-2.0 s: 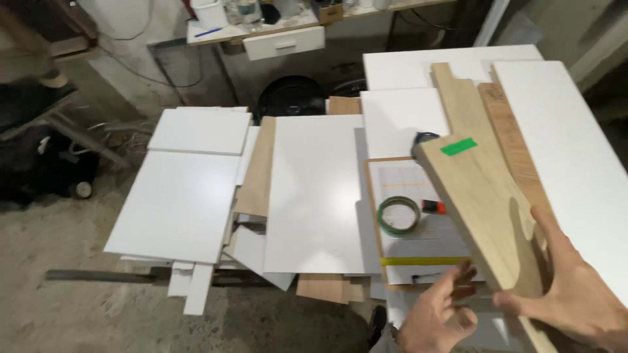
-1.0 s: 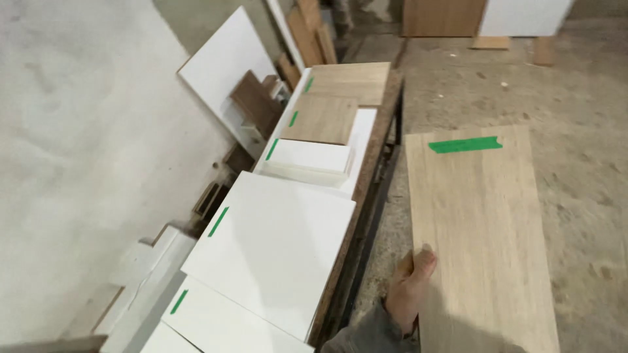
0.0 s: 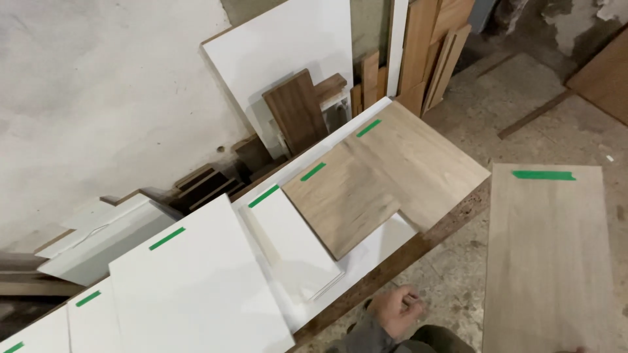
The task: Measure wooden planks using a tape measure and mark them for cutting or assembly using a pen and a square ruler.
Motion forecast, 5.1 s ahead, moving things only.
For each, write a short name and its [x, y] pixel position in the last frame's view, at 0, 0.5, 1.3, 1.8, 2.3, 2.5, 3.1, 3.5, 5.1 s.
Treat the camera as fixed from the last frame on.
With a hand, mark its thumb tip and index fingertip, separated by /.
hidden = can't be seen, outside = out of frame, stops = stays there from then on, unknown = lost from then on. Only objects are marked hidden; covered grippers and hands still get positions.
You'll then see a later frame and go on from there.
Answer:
narrow oak panel with green tape: [548, 267] [521, 129] [522, 125] [480, 142] [419, 160] [425, 168] [444, 127] [444, 127] hidden
wide oak panel with green tape: [424, 165] [416, 168] [415, 215] [405, 229] [383, 228] [383, 228] [383, 228] [383, 228] hidden
left hand: [422, 307]/[419, 300] [506, 205]/[479, 182] [485, 206]/[472, 180] [479, 212]/[467, 187] [470, 200]/[458, 194] [469, 213]/[459, 211] [472, 213]/[438, 220] [483, 204]/[446, 214] unknown
right hand: [597, 343]/[604, 334] [568, 159]/[575, 159] [563, 139]/[563, 140] [520, 158]/[521, 164] [456, 180]/[467, 178] [431, 168]/[442, 169] [424, 151]/[428, 147] [419, 159]/[422, 151] [326, 267]/[305, 258]

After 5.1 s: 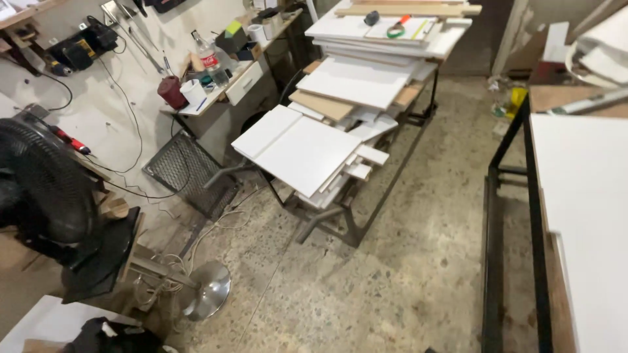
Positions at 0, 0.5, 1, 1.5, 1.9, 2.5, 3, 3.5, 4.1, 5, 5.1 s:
long light wood strip: [400, 13] [400, 13] [400, 13] [400, 13] outside outside outside outside [393, 29] [385, 19] [385, 19]
long light wood strip: [417, 8] [417, 8] [417, 8] [395, 8] [401, 6] [405, 15] [409, 10] [409, 24] [400, 43] [384, 10] [384, 10]
dark blue tape measure: [372, 18] [372, 18] [372, 18] [372, 18] [372, 18] [372, 18] [372, 18] [372, 18] [372, 18] [372, 18] [352, 20]
right hand: [559, 336]/[586, 322] [497, 185]/[506, 174] [446, 81]/[451, 70] [445, 53]/[443, 47] [446, 55]/[446, 50] [449, 39]/[449, 54] [459, 37]/[454, 49] [456, 45]/[454, 55] [455, 59]/[458, 65] [413, 55]/[412, 53] [422, 58]/[421, 56]

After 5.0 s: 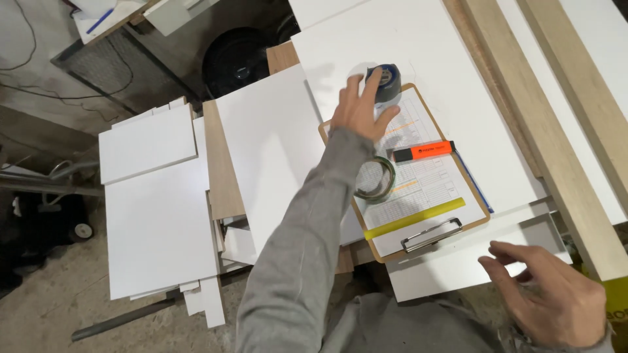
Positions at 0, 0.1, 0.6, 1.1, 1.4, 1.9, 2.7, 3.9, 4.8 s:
dark blue tape measure: [384, 82] [384, 79] [460, 201] [503, 320] [504, 322] [536, 316] [560, 317] [572, 307] [569, 302]
left hand: [397, 111]/[377, 71] [399, 105]/[391, 57] [485, 247]/[472, 165] [529, 339]/[485, 291] [543, 336]/[493, 294] [505, 309]/[486, 307] [501, 293]/[509, 258] [522, 313]/[513, 252] [539, 317]/[506, 237]
right hand: [487, 264]/[499, 250] [501, 284]/[511, 271] [493, 318]/[543, 256] [498, 322]/[491, 280] [510, 321]/[507, 287] [509, 330]/[514, 286] [546, 324]/[541, 283] [536, 324]/[557, 275] [540, 319]/[570, 280]

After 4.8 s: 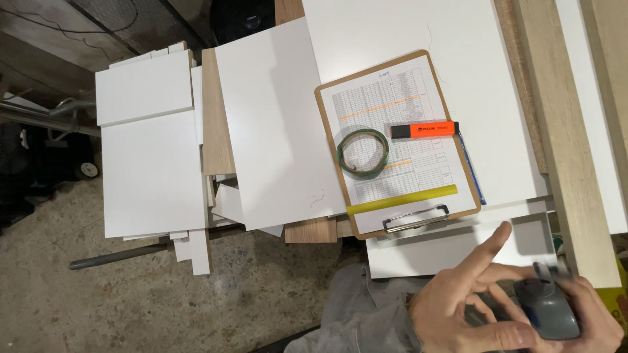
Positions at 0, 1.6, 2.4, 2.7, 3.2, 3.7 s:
dark blue tape measure: [546, 308] [537, 299] outside outside outside outside
left hand: [507, 331]/[492, 236] [522, 314]/[504, 231] [583, 309]/[574, 288] [584, 301]/[574, 292] [591, 294]/[580, 286] [578, 283]/[573, 279]
right hand: [513, 313]/[554, 279] [511, 303]/[544, 271] [624, 304]/outside outside outside outside

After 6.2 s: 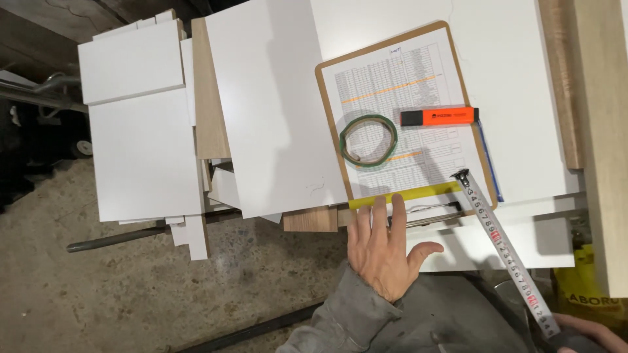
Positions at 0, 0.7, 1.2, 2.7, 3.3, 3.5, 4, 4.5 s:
dark blue tape measure: hidden outside hidden [623, 239] outside outside outside outside
left hand: [441, 248]/[395, 201] [438, 243]/[401, 193] [561, 157]/[531, 185] [585, 23]/outside [585, 33]/outside [581, 35]/outside [582, 36]/outside [558, 36]/[571, 1]

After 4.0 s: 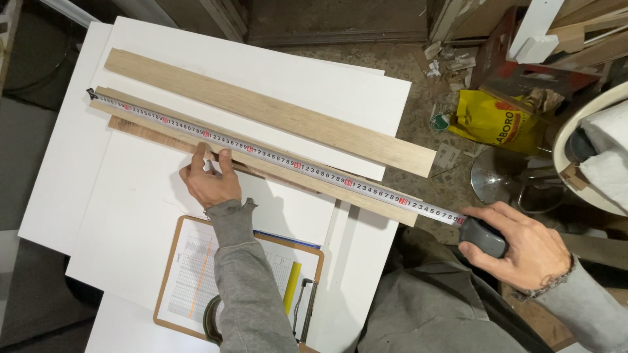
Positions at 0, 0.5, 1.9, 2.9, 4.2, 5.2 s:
dark blue tape measure: [483, 237] [475, 220] [147, 250] [148, 278] stops
green tape roll: [213, 320] [213, 320] [213, 320] outside outside outside
blue pen: [287, 238] [287, 238] [270, 225] stops
yellow ruler strip: [290, 289] [290, 289] [290, 289] [290, 289] [266, 311] [248, 327]
left hand: [226, 152]/[203, 144] [219, 163]/[200, 152] [163, 244]/[138, 244] outside outside outside
right hand: [459, 246]/[464, 211] [462, 229]/[457, 194] [296, 237]/[302, 224] [316, 318]/[304, 305] [277, 277]/[270, 265] [291, 334]/[280, 314]

